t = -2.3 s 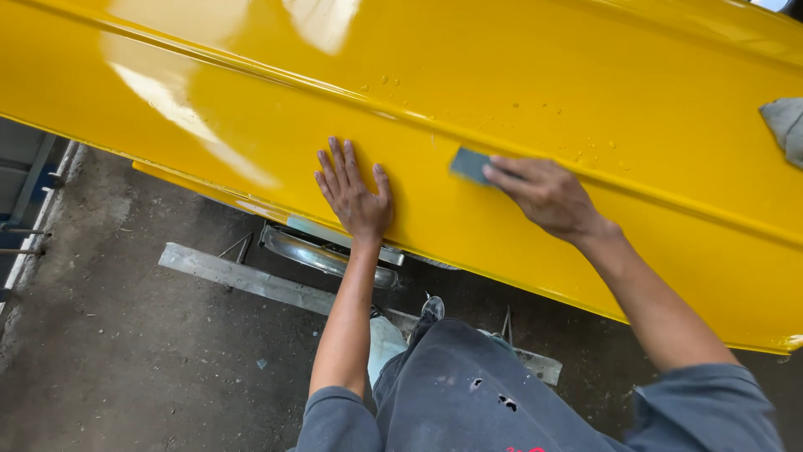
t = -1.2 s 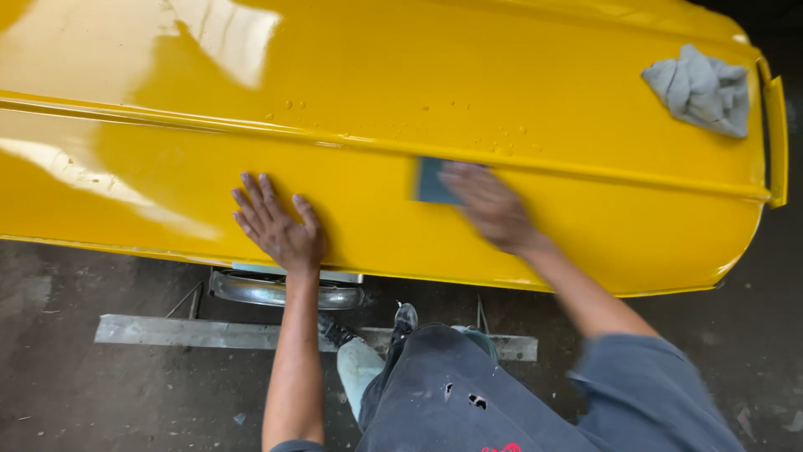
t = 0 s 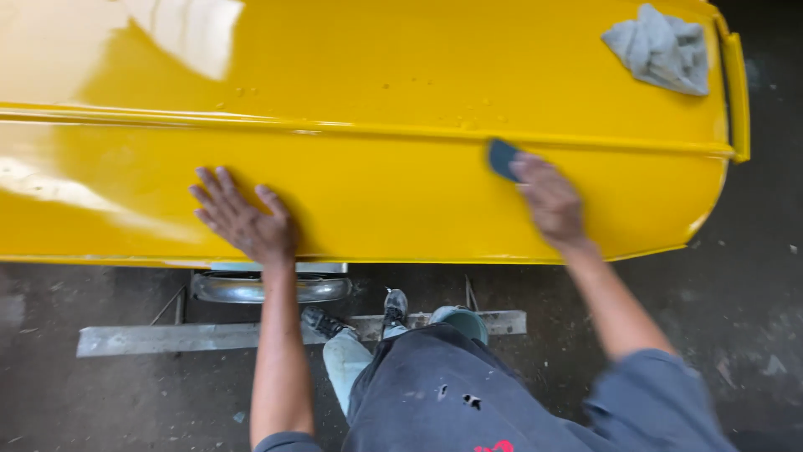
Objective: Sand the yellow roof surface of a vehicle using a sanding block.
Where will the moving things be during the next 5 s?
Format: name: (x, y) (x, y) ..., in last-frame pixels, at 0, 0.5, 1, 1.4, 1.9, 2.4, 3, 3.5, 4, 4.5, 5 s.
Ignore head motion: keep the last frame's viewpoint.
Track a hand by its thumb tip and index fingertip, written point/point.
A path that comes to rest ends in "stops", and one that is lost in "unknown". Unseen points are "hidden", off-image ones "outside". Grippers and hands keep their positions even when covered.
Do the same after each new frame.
dark gray-blue sanding block: (509, 162) (371, 174) (266, 176) (171, 164) (197, 167) (477, 167) (647, 150) (590, 180) (699, 313) (552, 413) (542, 352)
left hand: (259, 187)/(216, 169) (255, 197)/(209, 177) (246, 203)/(195, 188) (245, 208)/(194, 196) (227, 207)/(179, 195) (223, 204)/(170, 195) (367, 174)/(320, 149) (510, 230)/(496, 185) (354, 185)/(307, 146) (646, 252)/(642, 189) (633, 268)/(643, 219)
right hand: (504, 186)/(496, 167) (390, 189)/(377, 173) (301, 191)/(290, 172) (218, 180)/(206, 161) (227, 187)/(214, 167) (481, 182)/(476, 167) (614, 178)/(623, 162) (581, 213)/(597, 192) (693, 329)/(677, 326) (568, 425)/(559, 418) (543, 359)/(547, 351)

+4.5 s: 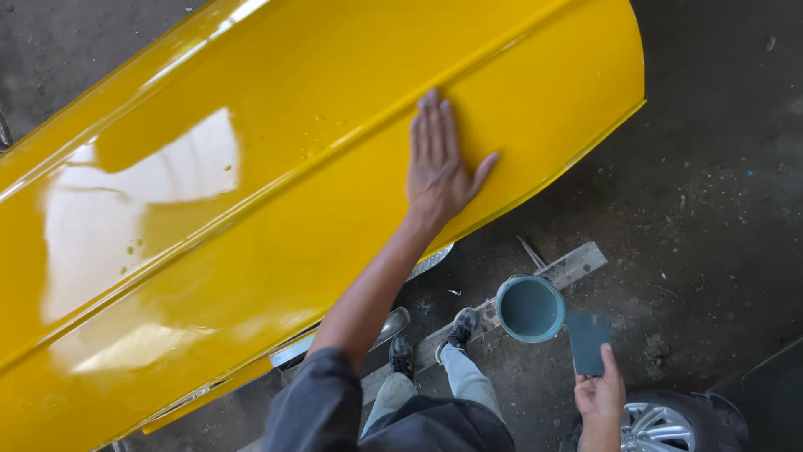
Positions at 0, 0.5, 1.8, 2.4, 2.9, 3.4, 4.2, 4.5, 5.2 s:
dark gray-blue sanding block: (590, 344) (565, 281) hidden (538, 253) (316, 170) (271, 146) (341, 71) (337, 77) (399, 12)
left hand: (496, 157)/(441, 107) (529, 169)/(499, 119) (366, 177)/(354, 176) (357, 171)/(324, 156) (364, 190)/(338, 159) (204, 194)/(161, 171) (196, 202)/(157, 178) (195, 201)/(154, 175) (193, 192)/(152, 171)
right hand: (609, 349)/(604, 345) (567, 289)/(572, 278) unknown

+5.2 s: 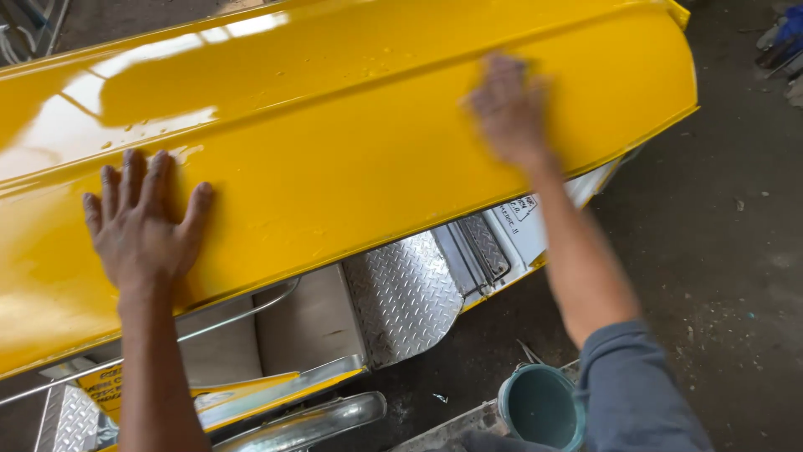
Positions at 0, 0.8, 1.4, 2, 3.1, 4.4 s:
dark gray-blue sanding block: (502, 83) (444, 114) (396, 139) (460, 119) (404, 134) (166, 185)
left hand: (207, 189)/(162, 152) (205, 189)/(158, 156) (179, 194)/(131, 160) (152, 208)/(99, 173) (116, 230)/(76, 192) (79, 251)/(19, 210)
right hand: (485, 96)/(512, 58) (589, 51)/(621, 25) (405, 163)/(410, 106) (426, 143)/(449, 89) (356, 149)/(389, 108) (162, 162)/(158, 155)

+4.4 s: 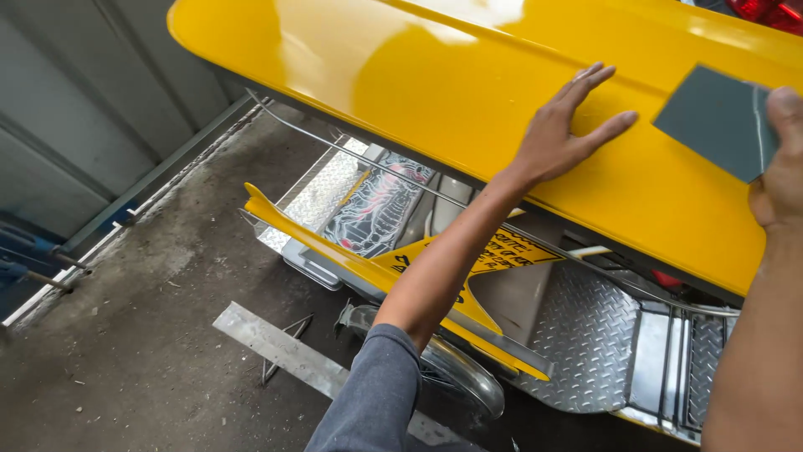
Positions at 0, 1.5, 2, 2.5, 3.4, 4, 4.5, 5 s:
dark gray-blue sanding block: (718, 122) (492, 100) (444, 103) (514, 95) (589, 118) (559, 121) (453, 64) (428, 42)
left hand: (624, 121)/(610, 71) (511, 111)/(489, 74) (486, 102)/(456, 74) (538, 112)/(515, 74) (596, 141)/(588, 104) (565, 147)/(558, 98) (483, 85)/(472, 46) (455, 58)/(445, 28)

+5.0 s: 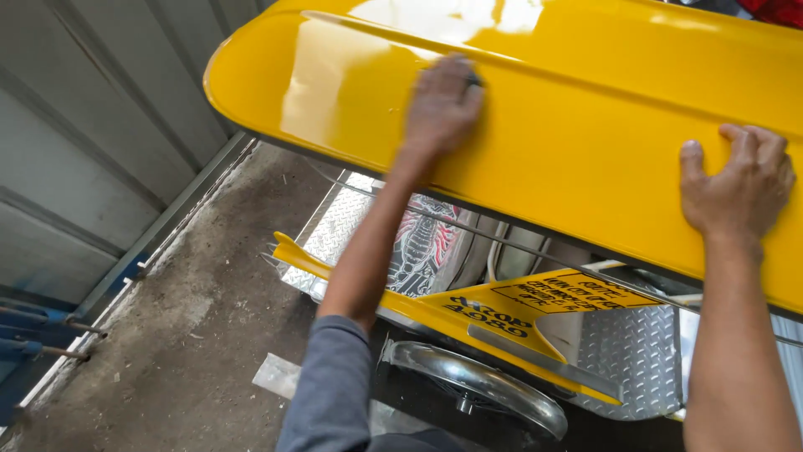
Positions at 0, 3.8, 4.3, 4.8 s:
dark gray-blue sanding block: (460, 79) hidden hidden (379, 82)

